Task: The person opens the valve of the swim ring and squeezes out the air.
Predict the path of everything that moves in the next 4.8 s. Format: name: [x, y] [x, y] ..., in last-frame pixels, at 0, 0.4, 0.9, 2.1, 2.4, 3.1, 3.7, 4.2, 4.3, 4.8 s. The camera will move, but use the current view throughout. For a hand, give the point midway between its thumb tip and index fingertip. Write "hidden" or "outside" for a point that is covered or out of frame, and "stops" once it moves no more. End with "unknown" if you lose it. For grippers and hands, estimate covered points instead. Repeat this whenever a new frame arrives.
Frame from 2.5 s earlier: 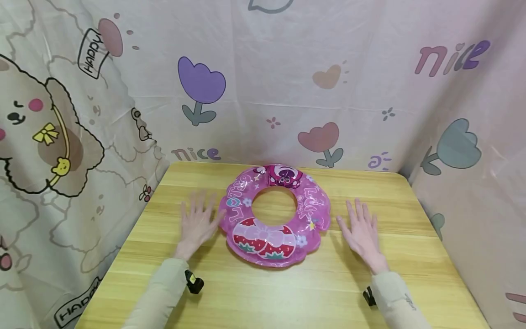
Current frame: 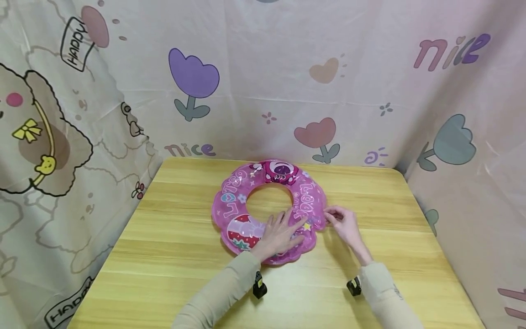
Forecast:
left hand: [302, 228] [293, 223] [253, 214] unknown
right hand: [320, 215] [308, 220] [283, 224] [275, 233] [274, 233] [267, 233] unknown

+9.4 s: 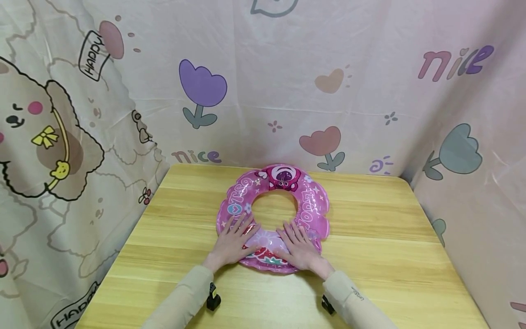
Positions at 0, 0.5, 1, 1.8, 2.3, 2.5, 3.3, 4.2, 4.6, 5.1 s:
pink inflatable swim ring: [273, 218] [273, 218] [273, 219] [273, 218] [273, 217] [273, 218] [273, 217] [285, 216] stops

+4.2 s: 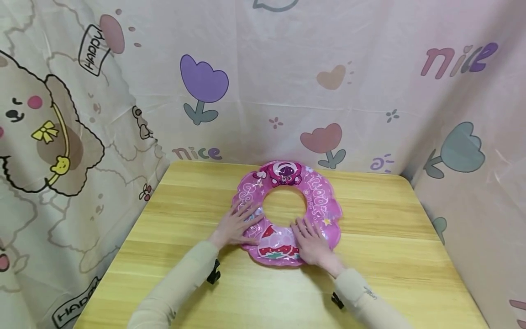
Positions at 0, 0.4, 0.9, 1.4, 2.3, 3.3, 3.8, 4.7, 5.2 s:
right hand: [289, 236] [271, 234] stops

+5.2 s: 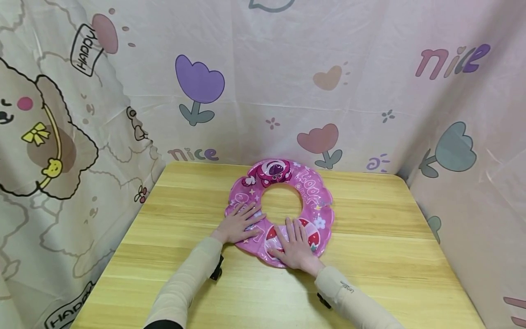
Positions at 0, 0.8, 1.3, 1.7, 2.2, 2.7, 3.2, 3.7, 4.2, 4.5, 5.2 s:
left hand: [256, 226] [257, 226] [256, 225] [257, 225] [256, 225] [251, 224] [253, 214] [251, 215] unknown

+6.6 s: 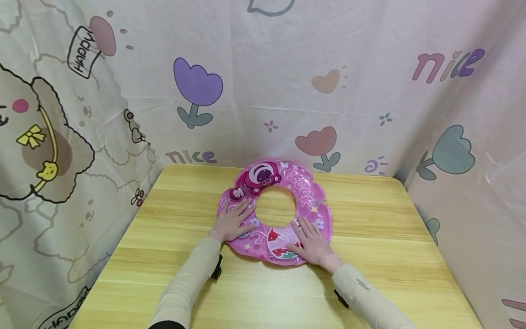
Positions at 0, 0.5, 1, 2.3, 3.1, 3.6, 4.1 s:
pink inflatable swim ring: [275, 213] [275, 213] [280, 216] [276, 221] stops
right hand: [285, 235] [287, 235] [295, 230] [292, 236] unknown

